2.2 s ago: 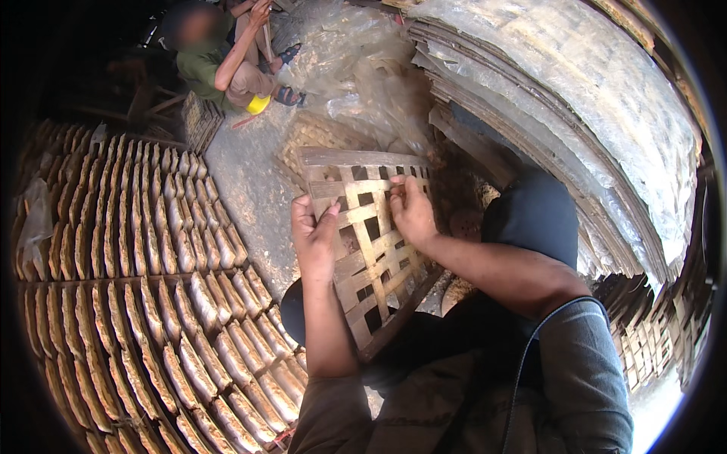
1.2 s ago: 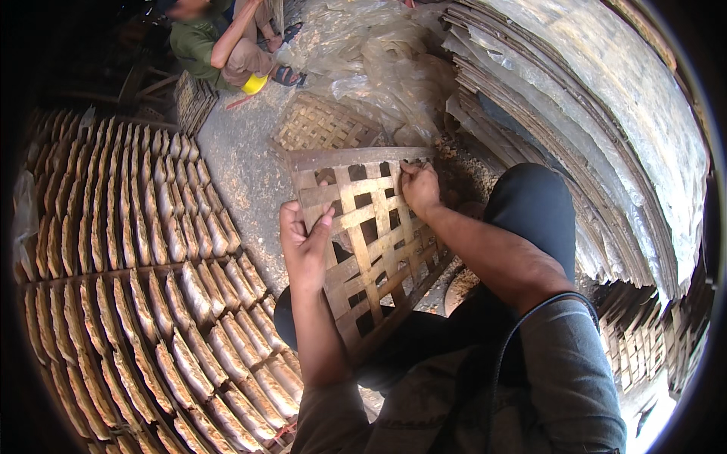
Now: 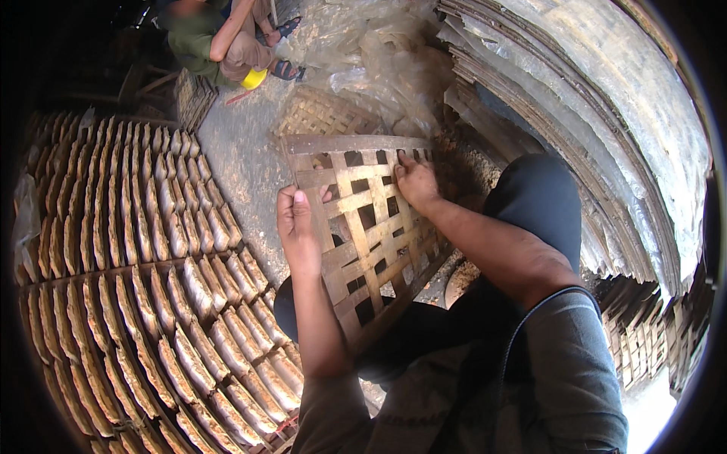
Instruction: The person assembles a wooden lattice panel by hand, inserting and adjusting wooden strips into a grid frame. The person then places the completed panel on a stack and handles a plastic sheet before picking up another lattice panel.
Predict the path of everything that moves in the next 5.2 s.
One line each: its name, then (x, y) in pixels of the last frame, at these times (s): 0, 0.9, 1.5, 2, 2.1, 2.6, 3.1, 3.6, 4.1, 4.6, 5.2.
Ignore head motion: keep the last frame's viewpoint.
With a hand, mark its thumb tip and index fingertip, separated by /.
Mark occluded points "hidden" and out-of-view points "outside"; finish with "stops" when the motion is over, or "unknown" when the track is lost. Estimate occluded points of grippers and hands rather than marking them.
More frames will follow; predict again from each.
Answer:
left hand: (298, 191)/(309, 185) (306, 161)/(302, 157) (301, 160)/(302, 158) (301, 160)/(300, 160) (301, 159)/(300, 159) (304, 148)/(302, 149) (306, 151)/(306, 152) (311, 153)/(307, 152) (307, 158)/(304, 155) stops
right hand: (396, 167)/(400, 152) (427, 263)/(425, 264) (418, 272)/(414, 268) (414, 269)/(412, 268) (409, 273)/(406, 272) (395, 267)/(398, 260) (384, 286)/(392, 279) (393, 290)/(394, 281) (408, 276)/(408, 271) (408, 271)/(408, 261) (389, 292)/(389, 284)

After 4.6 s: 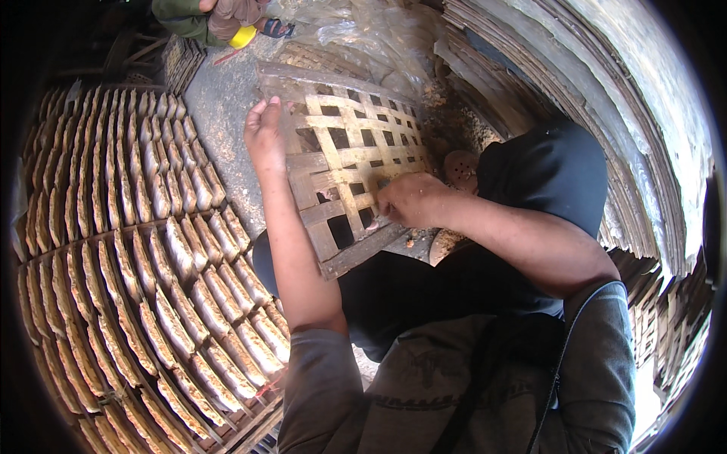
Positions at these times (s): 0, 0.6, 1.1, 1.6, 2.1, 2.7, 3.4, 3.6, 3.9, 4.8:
right hand: (387, 218)/(387, 208) (365, 239)/(365, 231) (394, 204)/(394, 199) (374, 219)/(383, 209) (393, 214)/(394, 211) (381, 213)/(372, 214) (381, 218)/(371, 220) (383, 220)/(385, 219) (384, 218)/(383, 219) (396, 202)/(387, 200)

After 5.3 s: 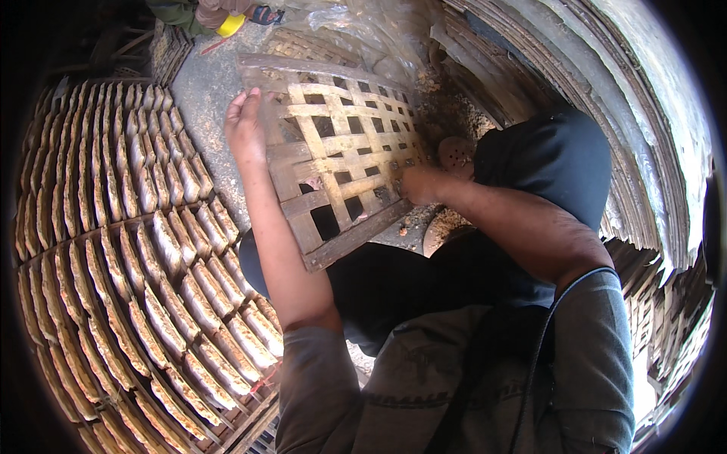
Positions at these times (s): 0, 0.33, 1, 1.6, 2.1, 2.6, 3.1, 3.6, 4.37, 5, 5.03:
woven bamboo lattice panel: (335, 148) (334, 147) (333, 148) (334, 152) (333, 160) (334, 160) (330, 163) (336, 163) stops
left hand: (254, 90)/(255, 89) (253, 91)/(252, 92) (253, 93)/(251, 94) (245, 103)/(245, 106) (243, 121)/(243, 122) (245, 119)/(246, 122) (240, 125)/(242, 129) (242, 130)/(242, 133) (242, 132)/(248, 131) stops
right hand: (413, 196)/(408, 195) (406, 191)/(404, 190) (395, 205)/(384, 204) (429, 181)/(421, 174) (423, 204)/(416, 205) (422, 198)/(410, 192) (407, 192)/(395, 186) (428, 230)/(420, 192) (400, 240)/(405, 199) (389, 234)/(384, 202) (392, 232)/(389, 201)

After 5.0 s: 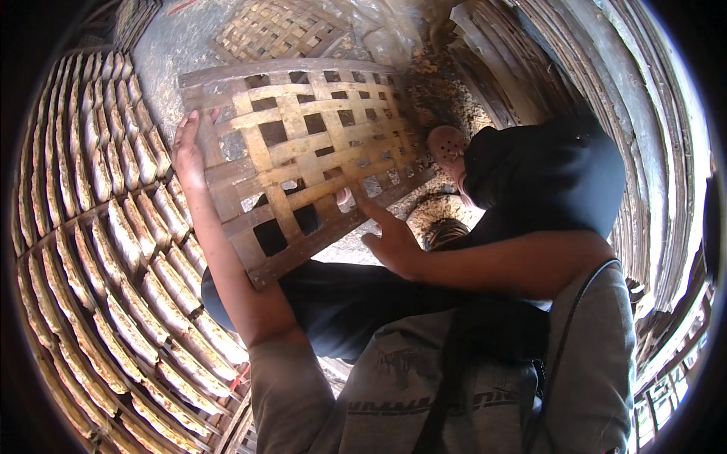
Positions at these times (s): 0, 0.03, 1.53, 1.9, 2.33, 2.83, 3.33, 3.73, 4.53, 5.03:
woven bamboo lattice panel: (304, 150) (304, 150) (304, 142) (307, 143) (303, 144) (305, 146) (296, 154) (225, 127) (294, 80) (293, 63)
left hand: (192, 114)/(201, 110) (192, 114)/(200, 110) (191, 99)/(206, 95) (188, 102)/(199, 99) (189, 105)/(198, 103) (206, 111)/(209, 99) (186, 123)/(164, 113) (92, 179)/(89, 201) (192, 113)/(185, 108) (213, 66)/(195, 83)
right hand: (365, 238)/(362, 197) (369, 234)/(367, 195) (336, 294)/(316, 239) (362, 238)/(353, 191) (346, 273)/(310, 246) (355, 257)/(329, 215) (348, 240)/(311, 198) (350, 118)/(312, 82) (369, 8)/outside unknown

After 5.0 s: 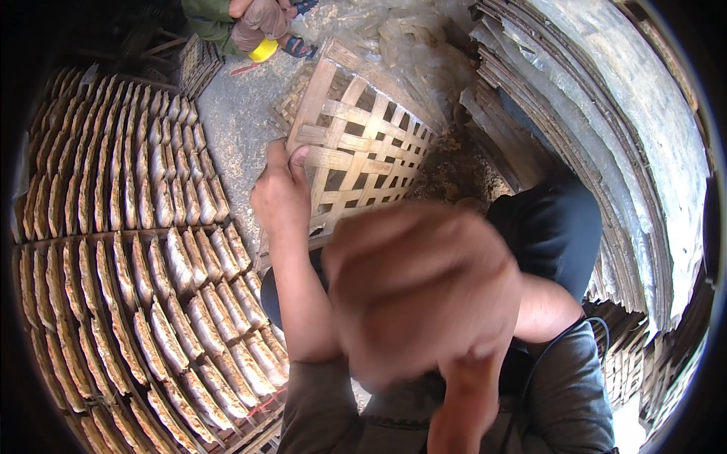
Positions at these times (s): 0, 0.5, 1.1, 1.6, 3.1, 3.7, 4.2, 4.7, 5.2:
woven bamboo lattice panel: (354, 157) (362, 156) (366, 150) (356, 147) (360, 128) (364, 130) (357, 139) stops
left hand: (304, 151)/(289, 159) (315, 150)/(295, 149) (312, 151)/(295, 150) (321, 134)/(302, 133) (332, 117)/(314, 118) (336, 116)/(316, 117) (319, 114)/(301, 120) stops
right hand: (422, 424)/(379, 363) outside (320, 297)/(324, 289) (389, 127)/(398, 94) (388, 111)/(386, 80) (394, 111)/(394, 84) (401, 121)/(401, 113) (397, 116)/(394, 103) (403, 113)/(400, 112)

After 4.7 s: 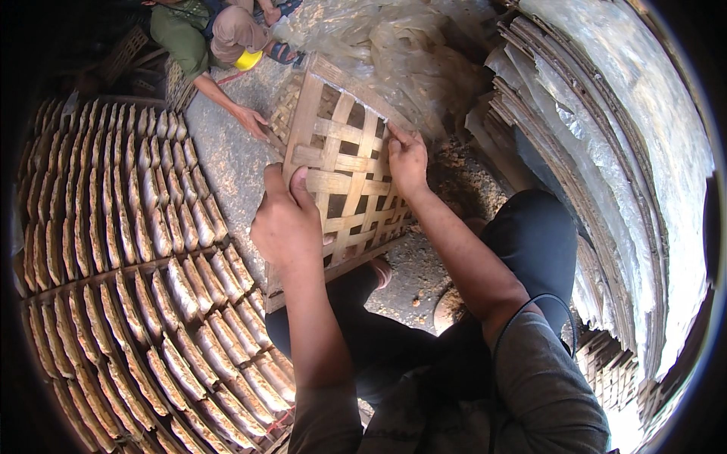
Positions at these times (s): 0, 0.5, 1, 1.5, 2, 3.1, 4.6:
right hand: (395, 141)/(391, 125) (401, 136)/(398, 133) (401, 131)/(397, 127) (396, 129)/(390, 123) (394, 131)/(390, 127) (389, 125)/(385, 115) (398, 146)/(399, 140)

